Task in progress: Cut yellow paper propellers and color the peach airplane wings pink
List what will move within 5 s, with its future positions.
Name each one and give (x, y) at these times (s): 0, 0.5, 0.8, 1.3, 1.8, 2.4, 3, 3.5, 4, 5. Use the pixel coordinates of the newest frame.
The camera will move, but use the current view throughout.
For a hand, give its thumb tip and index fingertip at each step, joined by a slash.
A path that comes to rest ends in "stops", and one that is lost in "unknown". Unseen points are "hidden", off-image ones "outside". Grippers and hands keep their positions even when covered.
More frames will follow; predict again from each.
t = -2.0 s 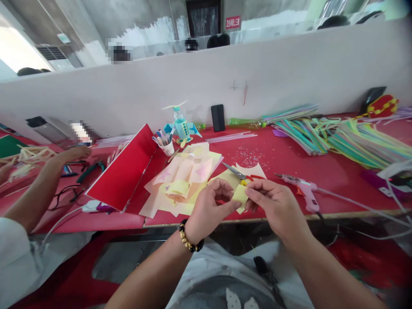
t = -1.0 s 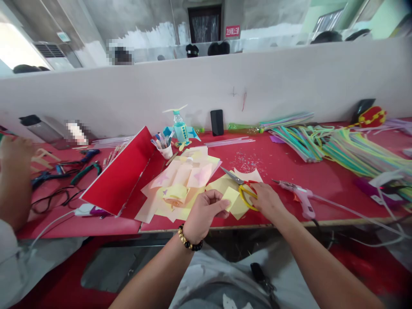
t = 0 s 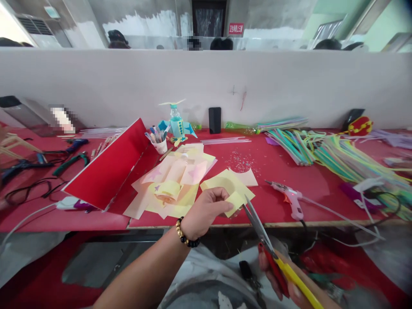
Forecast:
small yellow paper strip: (236, 203) (236, 207) (237, 207) (237, 206) (227, 209) (227, 212) (221, 216) (225, 197) (223, 204) (222, 201)
red and yellow handled scissors: (270, 249) (271, 251) (272, 252) (268, 230) (249, 194) stops
pink hot glue gun: (292, 196) (292, 196) (292, 196) (292, 196) (292, 196) (292, 196) (292, 196) (293, 192) (280, 193) (245, 196)
left hand: (237, 206)/(227, 204) (238, 211)/(228, 210) (238, 212)/(227, 209) (239, 210)/(229, 209) (229, 210)/(219, 206) (225, 213)/(220, 218) (222, 203)/(219, 207) (221, 209)/(226, 205) (224, 218)/(226, 208) (223, 226)/(223, 212)

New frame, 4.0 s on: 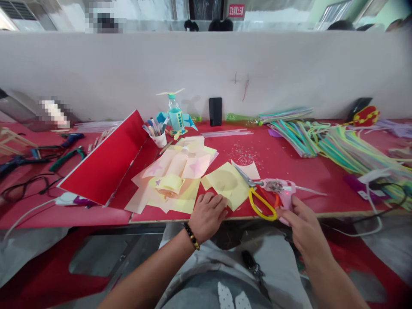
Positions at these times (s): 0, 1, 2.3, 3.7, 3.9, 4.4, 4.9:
pink hot glue gun: (283, 185) (248, 189) (246, 196) (248, 187) (248, 196) (280, 180) (283, 176)
left hand: (227, 211)/(228, 202) (226, 219)/(226, 206) (226, 219)/(226, 206) (225, 218)/(226, 206) (226, 219)/(226, 207) (225, 218)/(225, 207) (225, 219)/(225, 211)

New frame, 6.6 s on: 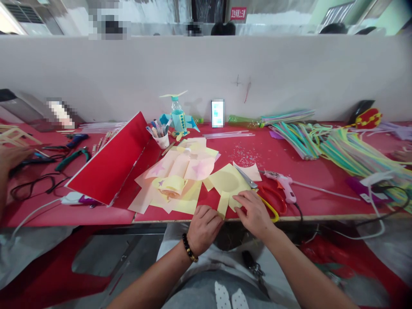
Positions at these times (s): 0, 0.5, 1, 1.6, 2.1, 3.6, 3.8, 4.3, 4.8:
small yellow paper strip: (223, 203) (223, 203) (223, 203) (223, 205) (215, 201) (182, 165) stops
left hand: (222, 221)/(222, 222) (222, 221)/(223, 219) (221, 218)/(222, 219) (220, 221)/(222, 222) (205, 206)/(205, 210) (176, 183)/(181, 174) (177, 183)/(182, 175) stops
right hand: (238, 206)/(232, 198) (238, 203)/(230, 194) (236, 201)/(228, 196) (236, 205)/(229, 200) (228, 194)/(229, 196) (187, 157)/(186, 156) stops

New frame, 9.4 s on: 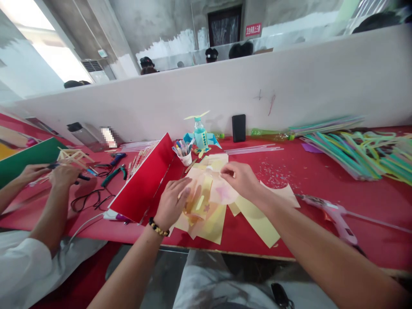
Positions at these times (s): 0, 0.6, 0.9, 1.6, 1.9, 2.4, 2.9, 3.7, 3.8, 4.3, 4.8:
bottle airplane with peach wings: (203, 189) (205, 191) (205, 191) (226, 193) (231, 195) (235, 191) (235, 192) (230, 192) (231, 191) (235, 196) (238, 192)
left hand: (190, 189)/(194, 181) (211, 187)/(205, 166) (211, 183)/(203, 159) (227, 181)/(206, 162) (230, 181)/(209, 164) (228, 177)/(218, 175) (230, 180)/(226, 183) (193, 264)/(192, 269) (191, 274)/(193, 271) (232, 201)/(242, 192) (237, 196)/(243, 190)
right hand: (223, 176)/(221, 179) (206, 231)/(210, 212) (208, 215)/(205, 209) (230, 201)/(227, 194) (238, 200)/(235, 194) (263, 192)/(263, 184) (245, 200)/(241, 190) (243, 200)/(240, 193) (244, 202)/(241, 193) (247, 201)/(240, 194) (249, 198)/(241, 192)

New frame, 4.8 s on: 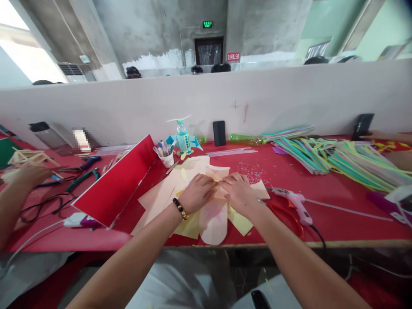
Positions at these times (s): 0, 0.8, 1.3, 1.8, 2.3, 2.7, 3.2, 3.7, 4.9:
bottle airplane with peach wings: (214, 186) (215, 193) (212, 193) (209, 194) (207, 194) (213, 192) (212, 194) (212, 194) (212, 188)
white-barreled pink marker: hidden hidden hidden hidden hidden (184, 136) (216, 189) (222, 232) (253, 217)
left hand: (213, 190)/(220, 185) (212, 191)/(214, 188) (213, 193)/(214, 186) (212, 195)/(215, 184) (210, 193)/(215, 182) (212, 194)/(213, 186) (212, 193)/(214, 185) (214, 229)/(219, 214) (204, 186)/(203, 192)
right hand: (225, 191)/(218, 187) (254, 179)/(249, 174) (199, 160)/(197, 162) (163, 147)/(160, 146) (158, 147)/(159, 143) (191, 127)/(192, 131) (230, 185)/(232, 183) (216, 218)/(214, 231) (239, 215)/(236, 206)

